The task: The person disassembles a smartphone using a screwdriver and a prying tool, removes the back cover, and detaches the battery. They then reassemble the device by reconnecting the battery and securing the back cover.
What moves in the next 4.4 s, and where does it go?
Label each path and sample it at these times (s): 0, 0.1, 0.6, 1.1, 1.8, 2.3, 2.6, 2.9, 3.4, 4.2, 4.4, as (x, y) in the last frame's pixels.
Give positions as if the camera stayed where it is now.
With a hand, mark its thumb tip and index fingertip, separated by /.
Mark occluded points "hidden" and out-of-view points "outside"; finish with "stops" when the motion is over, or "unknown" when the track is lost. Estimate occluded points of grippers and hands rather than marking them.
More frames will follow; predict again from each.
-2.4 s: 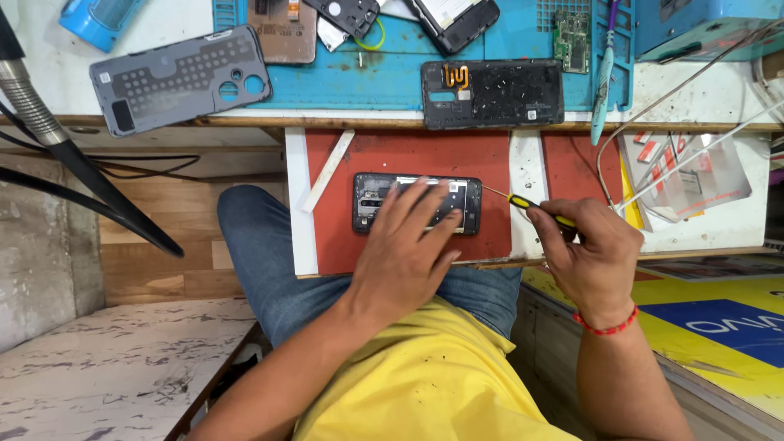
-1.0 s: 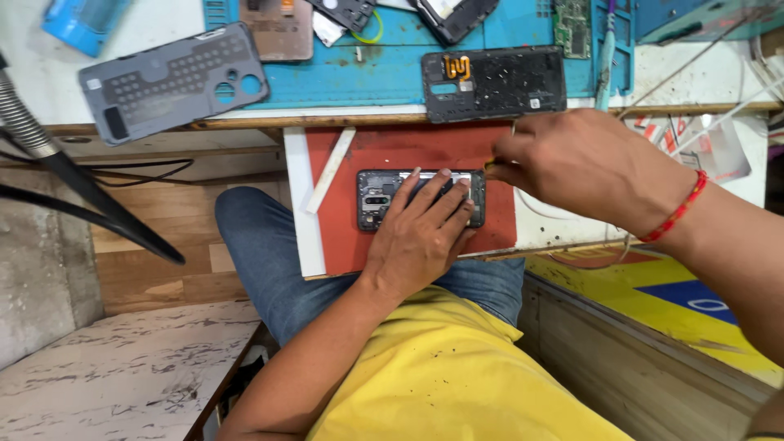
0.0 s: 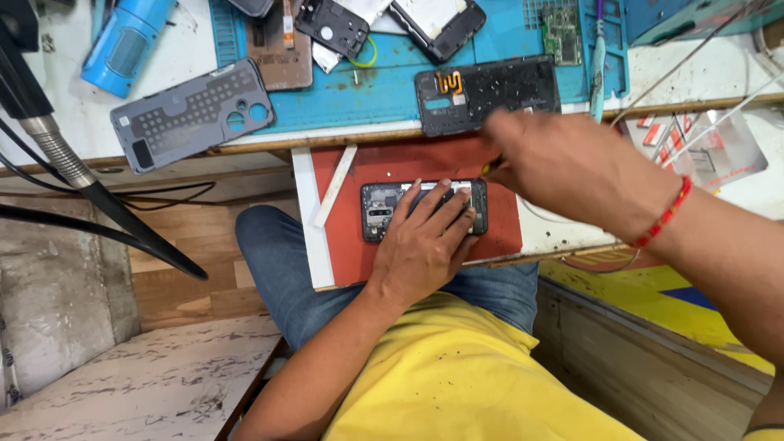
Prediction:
yellow and black screwdriver: (497, 163) (497, 164) (494, 170) (563, 168) (558, 183) (558, 180) (564, 177) (569, 181) (542, 185) (501, 177) (497, 176)
left hand: (472, 238)/(471, 211) (469, 237)/(468, 211) (468, 241)/(468, 214) (473, 181)/(463, 178) (462, 179)/(463, 177) (469, 125)/(471, 123) (469, 145)/(460, 140) (475, 240)/(467, 203) (470, 242)/(461, 207) (467, 237)/(457, 204) (465, 237)/(455, 204)
right hand: (496, 173)/(512, 142) (495, 181)/(497, 170) (500, 172)/(502, 152) (562, 176)/(584, 163) (554, 190)/(578, 186) (556, 189)/(579, 187) (563, 188)/(582, 187) (569, 181)/(617, 164) (529, 185)/(583, 186) (517, 190)/(517, 178) (516, 190)/(508, 177)

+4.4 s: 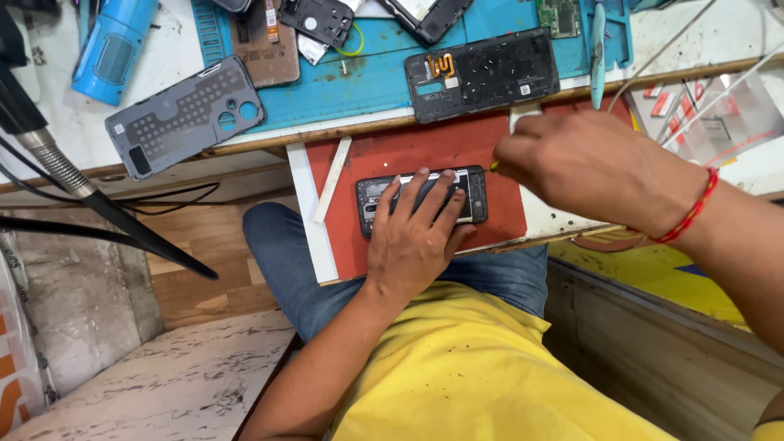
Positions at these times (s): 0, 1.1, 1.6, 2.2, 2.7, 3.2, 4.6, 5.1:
yellow and black screwdriver: (499, 165) (506, 162) (538, 164) (524, 200) (487, 196) hidden (499, 179) (501, 181)
right hand: (518, 179)/(509, 166) (505, 179)/(518, 151) (539, 174)/(546, 160) (525, 210)/(530, 200) (530, 218)/(507, 203) (524, 221)/(511, 211) (496, 196)/(499, 152) (509, 188)/(499, 164)

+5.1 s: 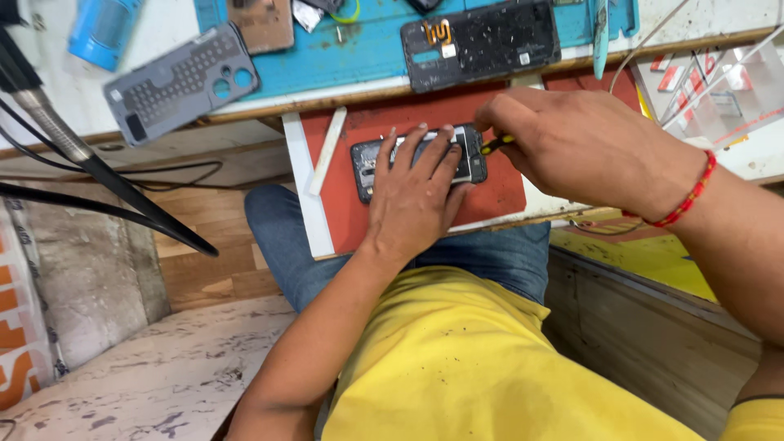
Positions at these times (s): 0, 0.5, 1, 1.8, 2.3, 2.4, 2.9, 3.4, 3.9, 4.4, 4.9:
black smartphone with back cover removed: (418, 163) (422, 158) (431, 151) (431, 151) (413, 161) (411, 156) (411, 155) (413, 158) (411, 156) (412, 154) (428, 143)
yellow and black screwdriver: (499, 142) (572, 140) (553, 169) (499, 165) (508, 164) (491, 170) (493, 167) (507, 165) (495, 169) (518, 159) (559, 162)
left hand: (466, 186)/(455, 148) (469, 159)/(468, 156) (461, 110)/(457, 105) (451, 113)/(449, 100) (454, 191)/(450, 159) (453, 189)/(449, 157) (455, 186)/(449, 158) (457, 186)/(452, 158) (455, 186)/(451, 157) (464, 180)/(469, 166) (485, 175)/(484, 166)
right hand: (507, 149)/(496, 124) (569, 154)/(596, 115) (558, 180)/(561, 165) (502, 184)/(519, 158) (514, 178)/(528, 163) (524, 192)/(507, 182) (514, 184)/(506, 169) (508, 180)/(510, 158) (524, 185)/(507, 173) (522, 174)/(519, 153) (558, 166)/(574, 156)

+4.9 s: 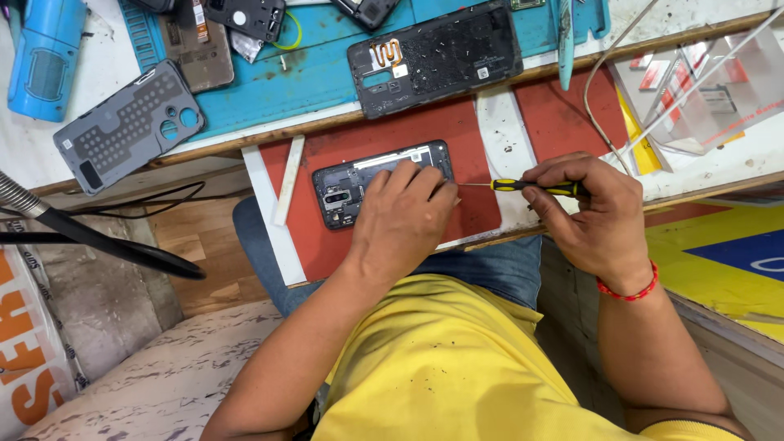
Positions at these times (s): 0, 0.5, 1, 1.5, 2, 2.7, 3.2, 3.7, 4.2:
yellow and black screwdriver: (530, 186) (535, 177) (523, 183) (525, 176) (500, 171) (468, 177) (416, 171) (430, 154) (494, 138)
left hand: (452, 206)/(450, 197) (437, 190)/(441, 183) (433, 198)/(441, 188) (417, 70)/(392, 79) (442, 192)/(429, 165) (440, 190)/(423, 149) (440, 188)/(421, 152) (438, 188)/(420, 151) (428, 218)/(391, 144)
right hand: (530, 190)/(545, 180) (534, 180)/(551, 173) (525, 186)/(539, 179) (526, 173)/(542, 174) (505, 170)/(521, 166) (496, 169)/(508, 171) (448, 152)/(454, 133) (458, 146)/(466, 121) (516, 130)/(539, 110)

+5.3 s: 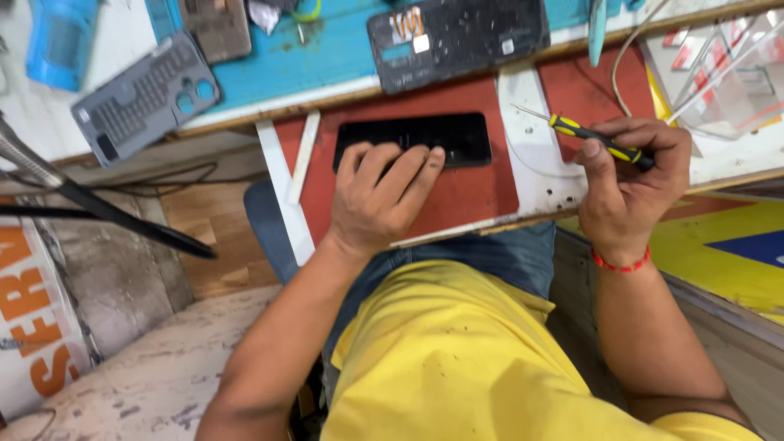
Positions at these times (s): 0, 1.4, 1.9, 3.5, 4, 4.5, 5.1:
black smartphone with back cover removed: (413, 141) (267, 163) (277, 173) (308, 175) (310, 175) (309, 175) (342, 180)
yellow and black screwdriver: (586, 135) (513, 170) stops
left hand: (427, 164)/(436, 148) (254, 186)/(238, 179) (263, 194)/(249, 184) (299, 194)/(284, 184) (302, 192)/(287, 183) (299, 192)/(288, 170) (326, 181)/(341, 130)
right hand: (587, 133)/(619, 139) (449, 191)/(448, 184) (372, 189)/(372, 179) unknown

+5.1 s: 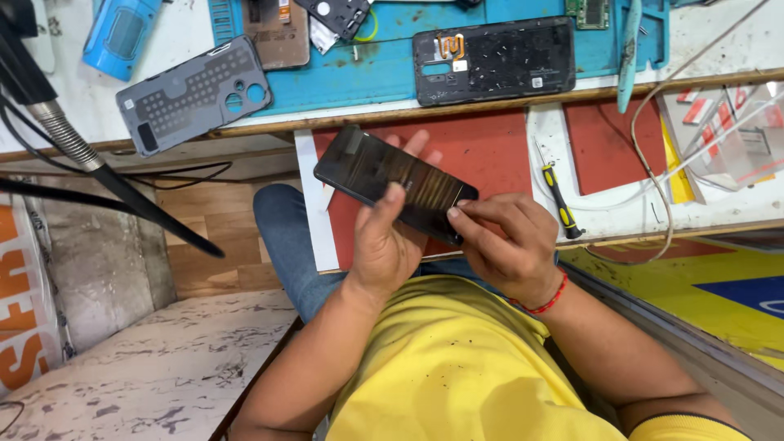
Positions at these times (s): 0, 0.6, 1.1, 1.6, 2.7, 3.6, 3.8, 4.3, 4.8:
black smartphone with back cover removed: (396, 184) (413, 187) (433, 206) (455, 230) (471, 233) (470, 231) (471, 232) (467, 229) (465, 226)
left hand: (379, 183)/(395, 138) (405, 187)/(403, 161) (436, 204)/(445, 169) (463, 224)/(476, 204) (473, 225)/(491, 196) (477, 220)/(492, 210) (479, 221)/(492, 205) (482, 223)/(491, 204) (482, 220)/(485, 202)
right hand: (465, 226)/(450, 210) (452, 254)/(467, 231) (456, 272)/(465, 267) (461, 280)/(455, 274) (469, 278)/(466, 275) (470, 277)/(467, 273) stops

